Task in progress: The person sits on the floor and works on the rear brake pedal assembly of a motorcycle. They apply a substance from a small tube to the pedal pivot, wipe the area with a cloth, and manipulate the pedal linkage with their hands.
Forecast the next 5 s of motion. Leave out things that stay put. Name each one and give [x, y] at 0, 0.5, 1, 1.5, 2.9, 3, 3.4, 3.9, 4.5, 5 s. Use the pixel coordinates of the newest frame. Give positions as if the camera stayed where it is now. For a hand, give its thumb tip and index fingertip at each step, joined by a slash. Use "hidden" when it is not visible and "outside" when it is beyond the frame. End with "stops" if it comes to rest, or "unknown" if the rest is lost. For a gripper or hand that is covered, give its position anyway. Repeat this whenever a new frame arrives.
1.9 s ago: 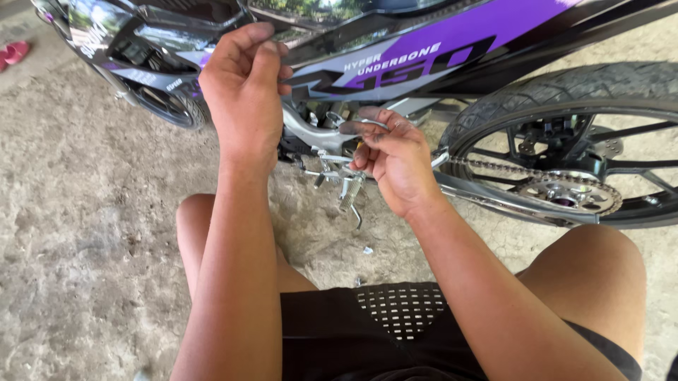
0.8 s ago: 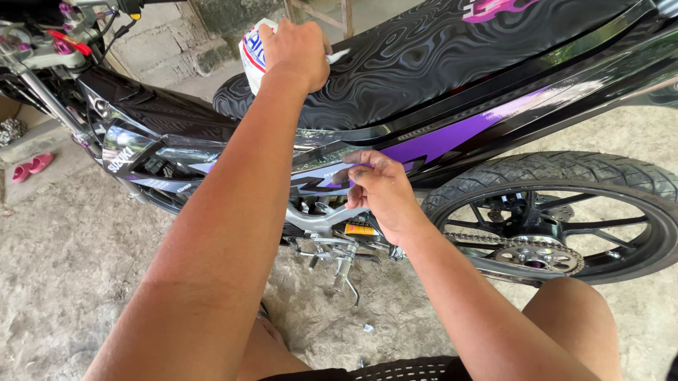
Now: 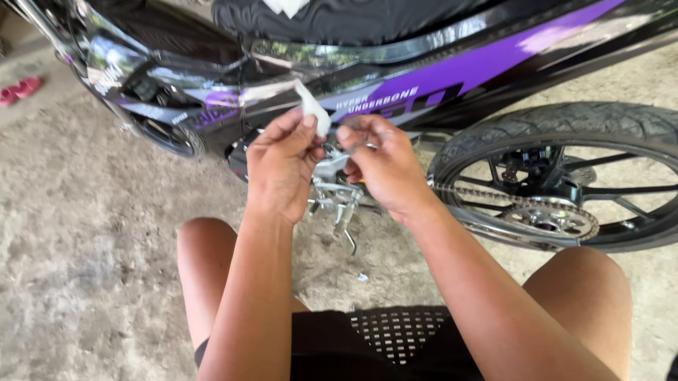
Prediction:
small white tissue: [314, 111] [305, 152] [295, 166] [293, 178] hidden hidden hidden hidden hidden hidden
left hand: [310, 119]/[312, 109] [295, 161]/[300, 158] [291, 174]/[290, 169] [278, 191]/[283, 185] [298, 220]/[304, 218] [299, 217]/[305, 215] [299, 222]/[306, 222] [301, 223]/[307, 222] [306, 222]/[308, 218] [307, 220]/[307, 218]
right hand: [344, 134]/[341, 134] [316, 157]/[314, 157] [295, 175]/[295, 158] [293, 179]/[292, 173] [325, 196]/[321, 198] [322, 194]/[321, 196] [320, 197]/[316, 199] stops

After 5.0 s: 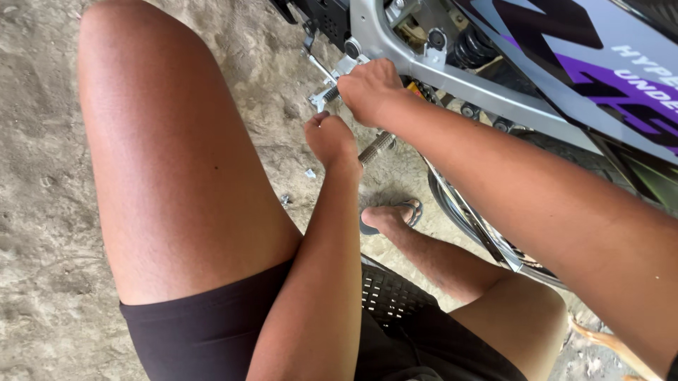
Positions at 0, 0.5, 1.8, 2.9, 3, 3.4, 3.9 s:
right hand: [363, 102]/[357, 100] [379, 109]/[373, 101] [366, 89]/[362, 81] [367, 102]/[361, 91] [373, 104]/[366, 94] [371, 99]/[365, 88] [373, 95]/[365, 89]

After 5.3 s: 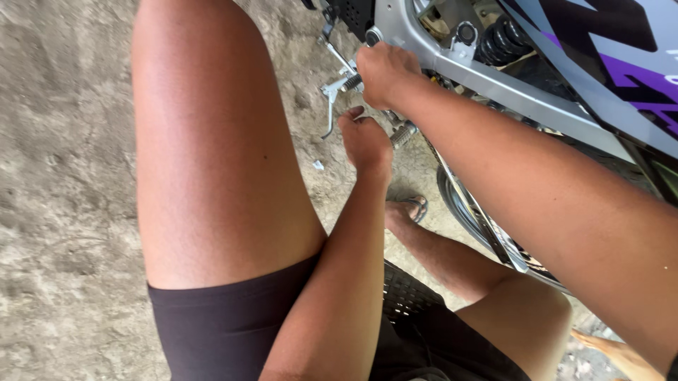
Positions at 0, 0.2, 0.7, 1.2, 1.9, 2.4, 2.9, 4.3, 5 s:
right hand: [378, 90]/[372, 77] [395, 99]/[387, 91] [381, 100]/[376, 87] [380, 97]/[374, 85] [367, 87]/[365, 75] [371, 102]/[366, 88] [379, 107]/[370, 96] [356, 96]/[354, 81] [363, 92]/[360, 78]

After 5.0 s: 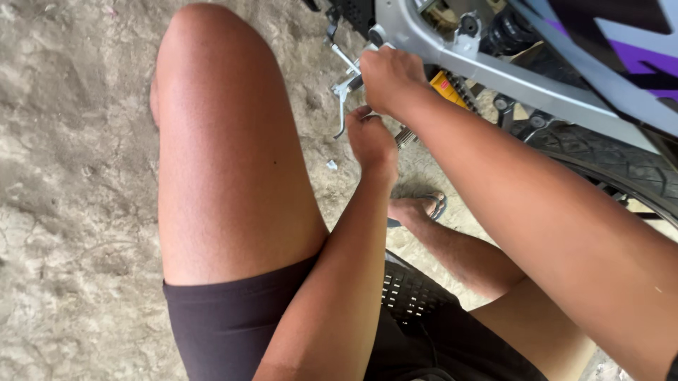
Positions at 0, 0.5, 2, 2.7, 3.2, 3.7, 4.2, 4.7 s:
small white tissue: [387, 47] [388, 46] hidden hidden hidden hidden [409, 111] hidden
right hand: [377, 90]/[373, 76] [371, 87]/[369, 77] [413, 108]/[410, 98] [404, 115]/[403, 100] [385, 101]/[383, 86] [380, 91]/[376, 82] [420, 112]/[426, 107] [397, 108]/[391, 94]

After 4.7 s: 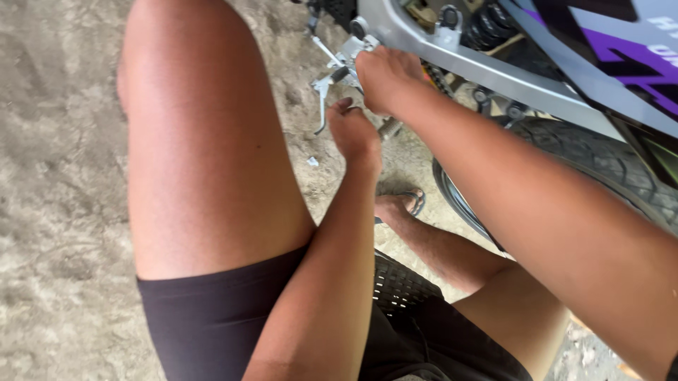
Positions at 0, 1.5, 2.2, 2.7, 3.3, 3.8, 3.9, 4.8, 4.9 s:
small white tissue: hidden hidden hidden hidden hidden [450, 97] [459, 118] [492, 154] [493, 155]
left hand: [355, 110]/[350, 100] [362, 105]/[357, 94] [353, 103]/[348, 92] [354, 103]/[349, 92] [348, 103]/[344, 93] [368, 109]/[366, 97] [389, 110]/[392, 98] [487, 158]/[492, 152] [482, 154]/[484, 149]
right hand: [378, 94]/[372, 80] [362, 78]/[361, 65] [363, 75]/[360, 64] [354, 73]/[352, 59] [348, 63]/[350, 56] [461, 102]/[461, 103] [473, 125]/[471, 125] [501, 162]/[487, 162] [519, 164]/[497, 166]

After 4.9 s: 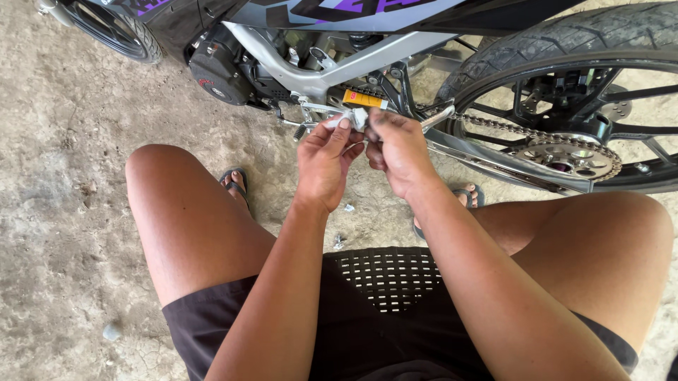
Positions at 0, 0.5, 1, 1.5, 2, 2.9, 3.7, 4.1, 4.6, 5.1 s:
small white tissue: [352, 119] [343, 125] [334, 126] [328, 124] [331, 127] [323, 126] [315, 133] [324, 134] [319, 133] [327, 132]
small metal hex key: hidden hidden hidden hidden hidden [318, 112] [315, 168] [320, 176] [321, 175] [323, 182]
left hand: [344, 123]/[350, 119] [337, 125]/[341, 123] [328, 127]/[324, 119] [328, 128]/[313, 123] [330, 132]/[328, 126] [320, 128]/[316, 130] [312, 130]/[314, 134] [320, 133]/[319, 136] [318, 133]/[320, 136] [325, 132]/[326, 136]
right hand: [372, 110]/[364, 122] [357, 120]/[354, 128] [349, 121]/[347, 122] [344, 128]/[340, 120] [339, 131]/[338, 123] [320, 118]/[321, 113] [317, 175]/[321, 175] [320, 178]/[322, 177] [321, 179]/[324, 179] [323, 182]/[326, 184]

